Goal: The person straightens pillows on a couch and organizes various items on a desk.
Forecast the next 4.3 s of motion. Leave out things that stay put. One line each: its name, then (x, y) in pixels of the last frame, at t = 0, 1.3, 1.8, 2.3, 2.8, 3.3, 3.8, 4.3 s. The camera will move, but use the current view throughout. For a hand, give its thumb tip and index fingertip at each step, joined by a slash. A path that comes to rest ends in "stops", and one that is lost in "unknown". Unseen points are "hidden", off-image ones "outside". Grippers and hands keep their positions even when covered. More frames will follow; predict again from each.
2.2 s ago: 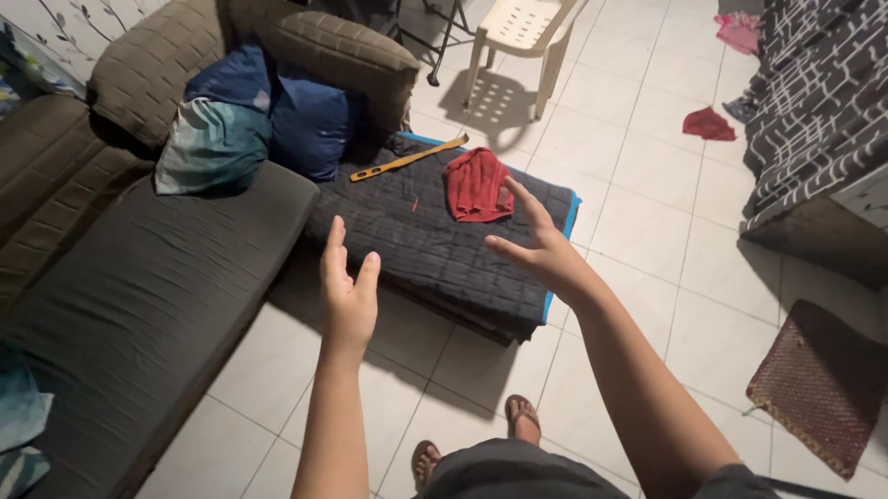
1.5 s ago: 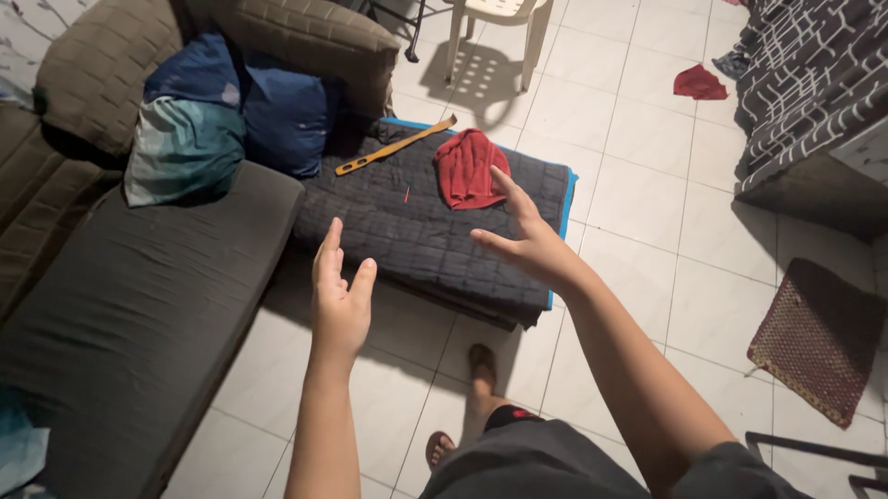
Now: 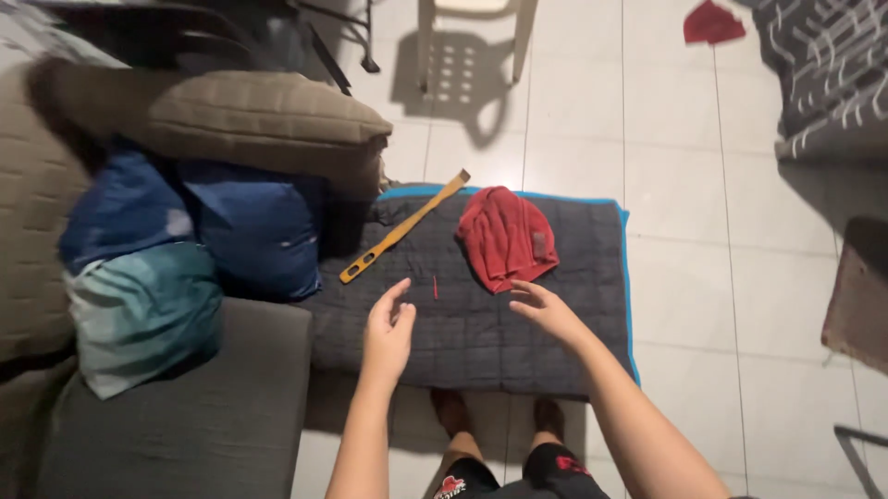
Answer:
wooden back scratcher: (405, 226) (411, 223) (426, 225) (441, 286) (452, 286) (650, 286) outside outside
red towel: (506, 237) (506, 237) (504, 233) (501, 259) (573, 374) (804, 423) outside outside
left hand: (413, 309)/(409, 285) (389, 272)/(383, 256) (399, 272)/(395, 266) (445, 327)/(444, 331) (439, 341)/(429, 333) (574, 366)/(574, 347) outside outside
right hand: (513, 305)/(513, 283) (498, 282)/(501, 271) (505, 259)/(507, 256) (524, 292)/(515, 292) (607, 360)/(609, 350) (868, 443)/(876, 409) outside outside

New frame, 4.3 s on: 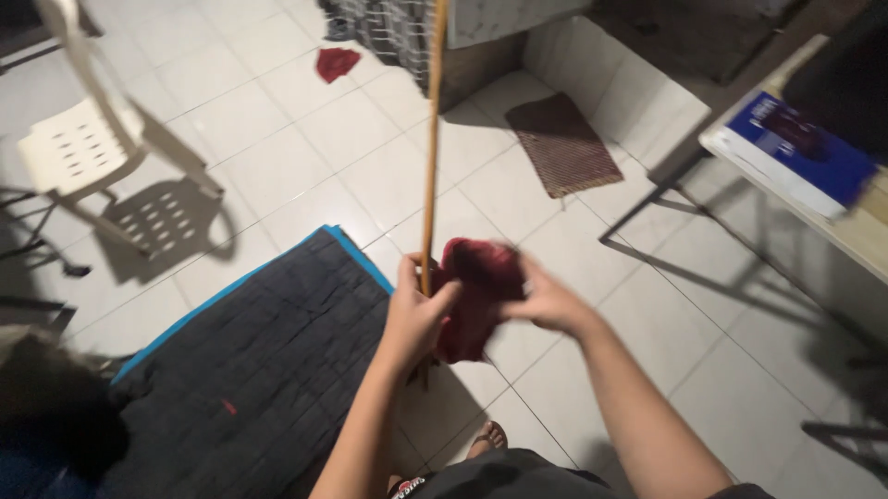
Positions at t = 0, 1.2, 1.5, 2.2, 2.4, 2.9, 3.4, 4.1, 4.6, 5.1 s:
wooden back scratcher: (430, 194) (509, 172) (749, 144) (858, 114) (846, 101) (831, 135) (808, 151) outside hidden hidden
red towel: (475, 298) (465, 264) (604, 270) (685, 161) (699, 120) (750, 66) (747, 83) (672, 42) (491, 49) (382, 16)
left hand: (457, 282)/(437, 267) (496, 257)/(496, 247) (645, 252)/(640, 241) (717, 108)/(721, 122) (744, 72)/(737, 92) (775, 44)/(776, 48) (782, 53)/(784, 49) (697, 4)/outside (498, 15)/(501, 1) outside
right hand: (495, 315)/(490, 243) (507, 233)/(490, 244) (690, 189)/(676, 189) (870, 122)/(867, 120) (845, 113)/(837, 115) (818, 142)/(806, 143) (788, 166)/(782, 165) (695, 18)/(676, 8) (510, 47)/(493, 29) outside

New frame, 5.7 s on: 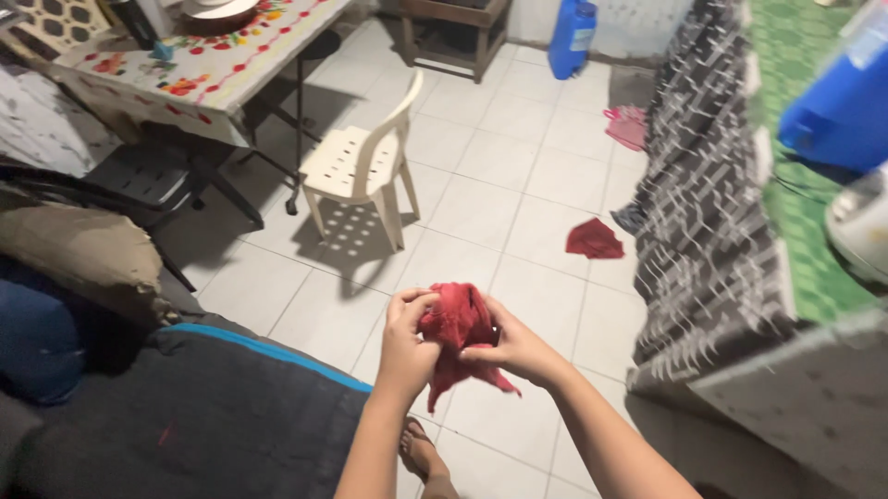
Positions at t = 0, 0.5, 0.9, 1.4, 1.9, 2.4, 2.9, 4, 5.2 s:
red towel: (458, 337) (366, 255) (312, 223) (314, 142) (310, 131) (234, 146) (122, 179) (32, 208) (7, 209)
cream plastic chair: (358, 164) (358, 164) (358, 164) (373, 152) (359, 141) (357, 136) (357, 136) hidden hidden
left hand: (436, 335)/(440, 299) (349, 215)/(335, 192) (292, 180)/(278, 166) (295, 94)/(292, 97) (288, 86)/(275, 79) (206, 89)/(189, 93) outside outside outside
right hand: (466, 354)/(468, 293) (341, 192)/(339, 183) (357, 147)/(354, 150) (385, 136)/(385, 153) (362, 125)/(358, 133) (235, 105)/(224, 100) (88, 102)/(92, 102) outside outside

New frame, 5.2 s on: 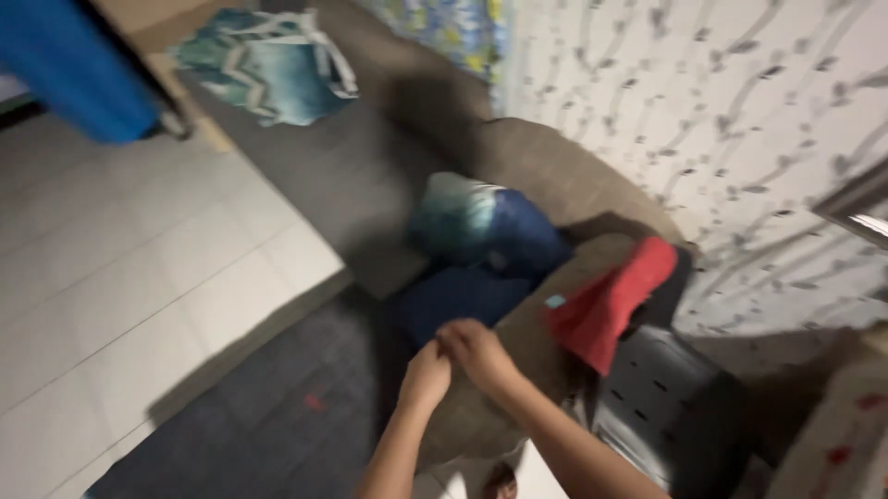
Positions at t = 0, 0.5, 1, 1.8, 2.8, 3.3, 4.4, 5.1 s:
left hand: (444, 349)/(449, 350) outside outside outside outside outside (46, 61)/(58, 47) outside/(168, 8)
right hand: (448, 331)/(445, 328) outside outside outside (1, 404)/(39, 384) (21, 280)/(59, 266) (152, 80)/(181, 80) (226, 36)/(240, 39)

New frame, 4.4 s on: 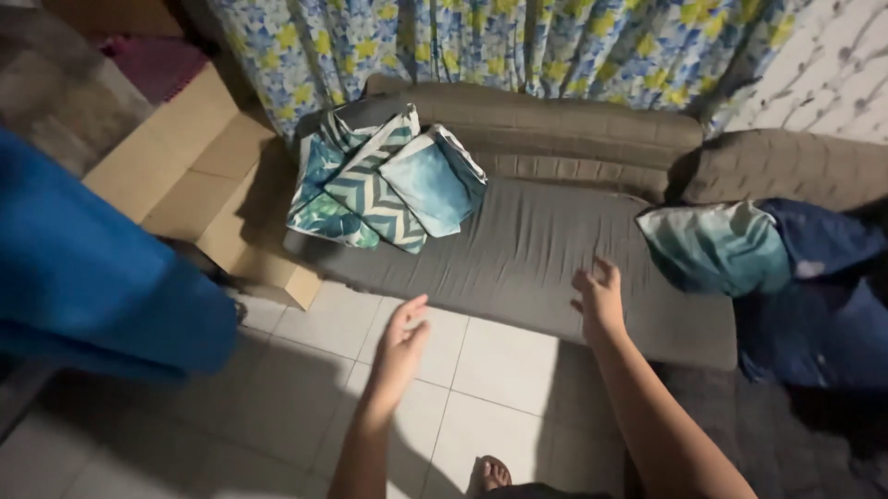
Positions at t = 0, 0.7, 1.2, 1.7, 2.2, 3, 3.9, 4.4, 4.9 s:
light blue ombre pillow: (436, 180) (436, 180) (436, 180) (436, 177) (453, 157) (521, 190) (533, 150) stops
teal chevron pillow: (377, 191) (377, 191) (377, 191) (377, 191) (377, 191) (404, 178) (482, 157) (482, 126) (482, 126)
teal chevron pillow: (358, 128) (358, 128) (358, 128) (358, 128) (358, 128) (358, 128) (372, 129) (376, 138) (395, 171)
left hand: (425, 322)/(420, 294) (343, 166)/(351, 173) (377, 153)/(382, 161) (398, 179)/(384, 172) (431, 181)/(430, 180) (388, 165)/(377, 157) (369, 126)/(373, 96) (382, 126)/(390, 115) (399, 155)/(411, 143)
right hand: (578, 272)/(593, 254) (503, 176)/(506, 173) (503, 145)/(505, 144) (477, 175)/(480, 175) (432, 164)/(428, 140) (497, 175)/(507, 161) (499, 156)/(513, 155) (442, 161)/(447, 159) (447, 159)/(444, 159)

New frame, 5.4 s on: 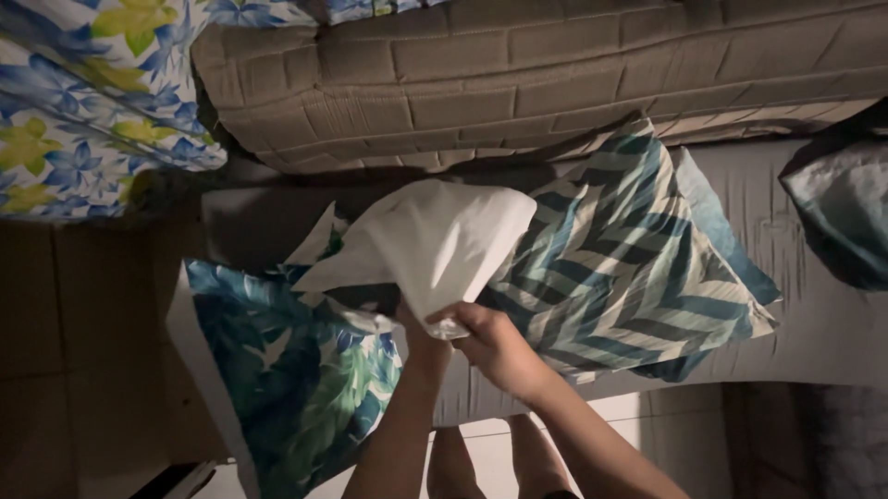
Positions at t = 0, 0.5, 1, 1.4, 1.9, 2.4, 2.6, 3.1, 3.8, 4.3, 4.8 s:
teal chevron pillow: (423, 252) (420, 248) (401, 257) (469, 267) (438, 279) (439, 235) (418, 293) (437, 236) (424, 218) (402, 209) (407, 209)
tropical leaf print pillow: (284, 374) (284, 374) (284, 374) (284, 374) (284, 374) (284, 374) (284, 374) (284, 374) (284, 374) (284, 374) (333, 361)
left hand: (468, 309)/(450, 279) (353, 259)/(359, 247) (282, 271)/(250, 272) (480, 302)/(471, 219) (391, 259)/(370, 224) (423, 288)/(415, 261) (422, 283)/(399, 255) (400, 262)/(345, 237) (369, 204)/(365, 204) (323, 273)/(269, 254) (291, 325)/(230, 294)
right hand: (447, 333)/(435, 317) (515, 289)/(545, 238) (508, 287)/(503, 267) (505, 296)/(501, 238) (514, 283)/(514, 224) (501, 281)/(495, 251) (510, 315)/(490, 279) (478, 240)/(453, 196) (473, 212)/(483, 198) (471, 208)/(516, 188) (451, 280)/(477, 253)

